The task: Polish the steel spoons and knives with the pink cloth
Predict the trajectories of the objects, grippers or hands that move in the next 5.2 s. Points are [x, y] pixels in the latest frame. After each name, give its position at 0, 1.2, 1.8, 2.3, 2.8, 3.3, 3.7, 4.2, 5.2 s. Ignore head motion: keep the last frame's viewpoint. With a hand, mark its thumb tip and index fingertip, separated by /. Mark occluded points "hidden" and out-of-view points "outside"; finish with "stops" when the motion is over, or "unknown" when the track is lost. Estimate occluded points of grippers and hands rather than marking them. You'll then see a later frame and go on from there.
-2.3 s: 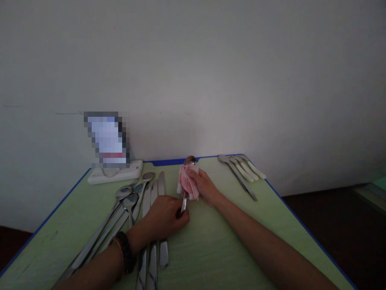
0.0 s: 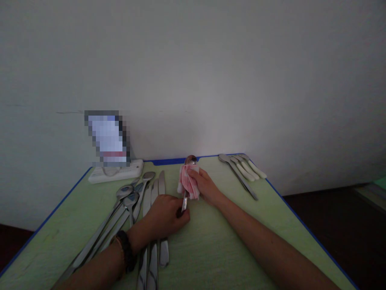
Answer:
pink cloth: [189, 181] [189, 182] [189, 181] [189, 181] [189, 181] [189, 181] [190, 180] [198, 170] [195, 173]
left hand: [185, 210]/[180, 217] [185, 210]/[181, 217] [185, 209]/[180, 217] [185, 210]/[180, 217] [185, 210]/[180, 217] [185, 209]/[180, 217] [185, 207]/[180, 216] [186, 202]/[175, 218] [187, 199]/[173, 226]
right hand: [187, 169]/[186, 172] [187, 169]/[187, 173] [187, 169]/[186, 173] [187, 169]/[186, 173] [187, 169]/[186, 174] [187, 169]/[187, 173] [188, 168]/[187, 172] [197, 161]/[196, 161] [192, 166]/[188, 165]

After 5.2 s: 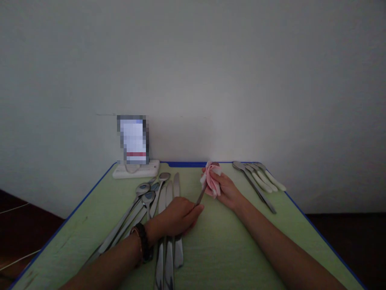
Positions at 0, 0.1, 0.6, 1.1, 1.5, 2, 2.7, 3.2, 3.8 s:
left hand: [203, 204]/[189, 229] [203, 203]/[190, 228] [203, 199]/[192, 223] [203, 201]/[198, 218] [204, 202]/[199, 216] [204, 200]/[195, 214] [207, 210]/[198, 222] [206, 216]/[203, 220] [206, 217]/[200, 220]
right hand: [209, 171]/[205, 170] [207, 173]/[202, 172] [229, 159]/[217, 160] [214, 165]/[210, 174] [215, 164]/[209, 170] [212, 171]/[209, 170] [214, 168]/[212, 168] [213, 168]/[210, 169] [210, 168]/[207, 171]

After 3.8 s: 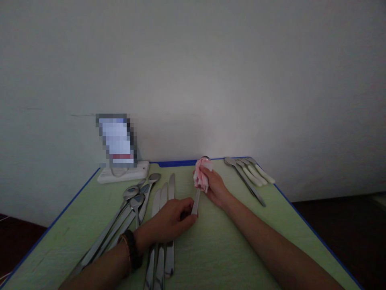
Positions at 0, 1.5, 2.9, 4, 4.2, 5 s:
left hand: [196, 216]/[190, 219] [193, 217]/[187, 221] [191, 222]/[186, 228] stops
right hand: [199, 165]/[197, 168] [203, 173]/[202, 163] [198, 166]/[191, 172] stops

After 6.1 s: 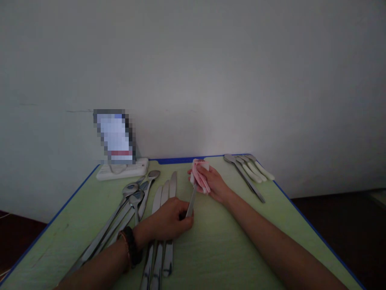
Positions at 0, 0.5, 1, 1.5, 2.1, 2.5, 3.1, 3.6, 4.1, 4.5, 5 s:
right hand: [196, 165]/[193, 165] [196, 165]/[193, 166] [197, 170]/[194, 164] [203, 158]/[195, 165] [199, 160]/[192, 168] stops

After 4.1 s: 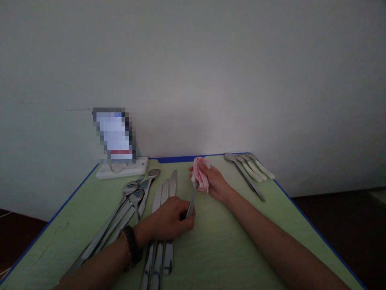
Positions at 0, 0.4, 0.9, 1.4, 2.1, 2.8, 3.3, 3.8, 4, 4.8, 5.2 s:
long steel spoon: [195, 189] [195, 189] [195, 189] [196, 190] [197, 188] [198, 181] [200, 182] [197, 178] [202, 177] [199, 176] [200, 175]
pink cloth: [201, 175] [201, 175] [201, 175] [200, 175] [203, 174] [200, 178] [206, 171] [203, 174] [208, 169] [205, 172] [204, 172]
left hand: [190, 220]/[185, 224] [190, 220]/[185, 223] [190, 221]/[185, 224] [190, 220]/[185, 224] [190, 219]/[185, 224] [194, 198]/[188, 215] [195, 199]/[187, 217] [195, 196]/[188, 214] [194, 194]/[189, 216] [194, 196]/[194, 209] [195, 195]/[194, 208]
right hand: [198, 160]/[192, 168] [198, 160]/[193, 167] [198, 160]/[193, 167] [198, 160]/[192, 167] [197, 166]/[199, 159] [209, 159]/[196, 176] [213, 154]/[202, 166] [203, 158]/[197, 167] [211, 152]/[203, 163] [206, 156]/[198, 167] [205, 157]/[196, 168]

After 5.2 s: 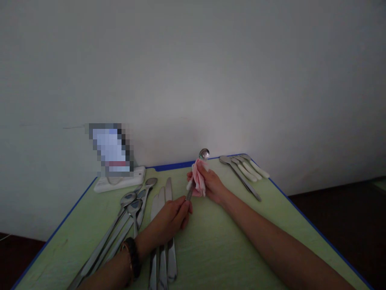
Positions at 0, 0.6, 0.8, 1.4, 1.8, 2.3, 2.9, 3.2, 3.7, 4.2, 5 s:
long steel spoon: [194, 180] [192, 178] [194, 182] [195, 181] [196, 181] [196, 182] [196, 187] [195, 187] [197, 189] [196, 190] [193, 183]
left hand: [190, 200]/[190, 214] [191, 200]/[189, 218] [194, 209]/[187, 227] [193, 206]/[191, 224] [192, 204]/[191, 220] [191, 202]/[192, 215] [192, 214]/[186, 230] [192, 213]/[187, 226] [192, 216]/[186, 230] [191, 217]/[185, 233] [194, 206]/[190, 221]
right hand: [198, 162]/[191, 173] [191, 169]/[186, 183] [195, 163]/[189, 176] [199, 160]/[193, 169] [199, 160]/[193, 170] [204, 159]/[193, 165] [198, 162]/[192, 169] [197, 162]/[190, 170] [202, 159]/[195, 167] [198, 165]/[191, 169] [193, 167]/[188, 175]

